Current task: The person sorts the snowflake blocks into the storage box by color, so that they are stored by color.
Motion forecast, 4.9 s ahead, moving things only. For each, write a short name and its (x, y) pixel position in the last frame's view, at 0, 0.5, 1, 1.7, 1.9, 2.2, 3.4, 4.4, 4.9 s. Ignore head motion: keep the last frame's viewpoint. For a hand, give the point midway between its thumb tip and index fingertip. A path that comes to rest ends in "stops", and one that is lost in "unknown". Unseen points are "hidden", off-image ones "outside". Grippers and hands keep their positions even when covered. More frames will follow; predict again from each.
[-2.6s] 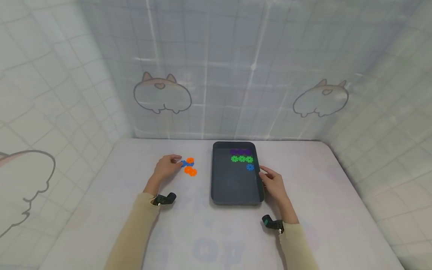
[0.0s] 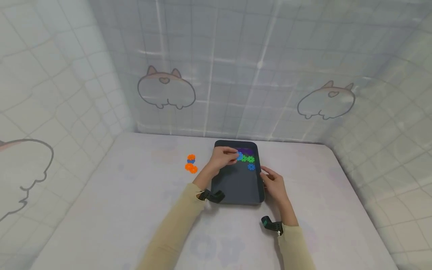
blue snowflake block: (240, 156) (245, 160) (246, 163) stops
left hand: (232, 154) (238, 158) (238, 161) (237, 163) stops

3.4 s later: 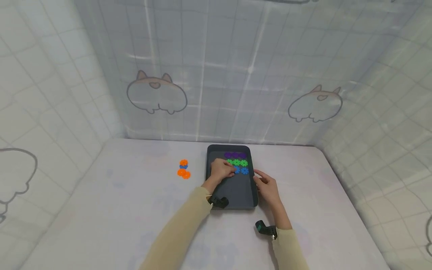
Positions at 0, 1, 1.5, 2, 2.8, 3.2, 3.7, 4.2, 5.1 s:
left hand: (229, 169) (230, 169) (230, 170) (231, 170) (221, 153) (193, 158) (173, 167) (176, 167) (170, 166)

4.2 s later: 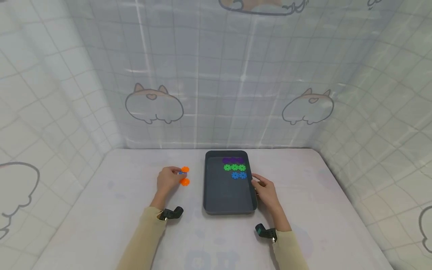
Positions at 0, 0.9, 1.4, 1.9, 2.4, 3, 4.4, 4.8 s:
blue snowflake block: (181, 173) (178, 171) (188, 172) (200, 170) (210, 169) (221, 169) (228, 175) (228, 175)
left hand: (175, 174) (169, 173) (178, 171) (192, 171) (202, 168) (214, 167) (221, 173) (221, 173)

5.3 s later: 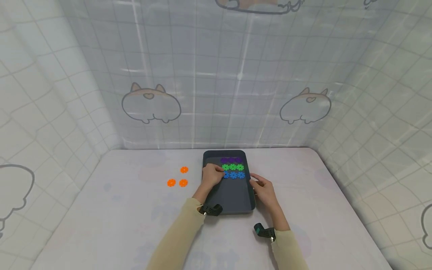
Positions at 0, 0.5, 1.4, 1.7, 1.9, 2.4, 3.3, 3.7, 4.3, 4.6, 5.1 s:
left hand: (218, 173) (218, 172) (218, 173) (218, 173) (218, 172) (219, 173) (198, 171) (179, 176) (165, 181) stops

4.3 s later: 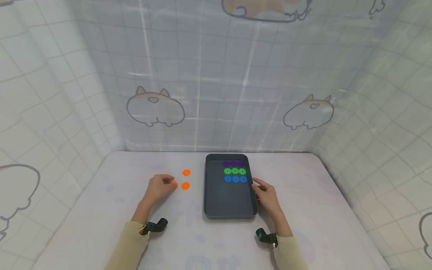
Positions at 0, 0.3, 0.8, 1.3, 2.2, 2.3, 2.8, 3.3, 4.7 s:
orange snowflake block: (173, 184) (173, 184) (177, 185) (197, 184) (232, 181) (234, 181) (240, 183) (248, 183) (246, 190)
left hand: (168, 184) (167, 186) (170, 186) (188, 184) (225, 180) (227, 180) (234, 183) (241, 183) (240, 190)
right hand: (248, 182) (248, 182) (248, 183) (248, 187) (249, 189) stops

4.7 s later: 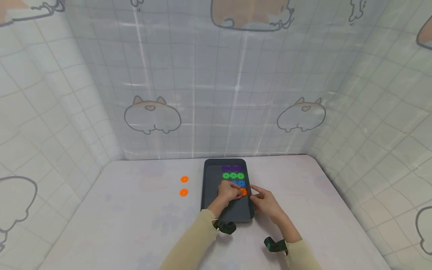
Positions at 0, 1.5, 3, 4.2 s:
left hand: (237, 192) (236, 193) (176, 188) (177, 194)

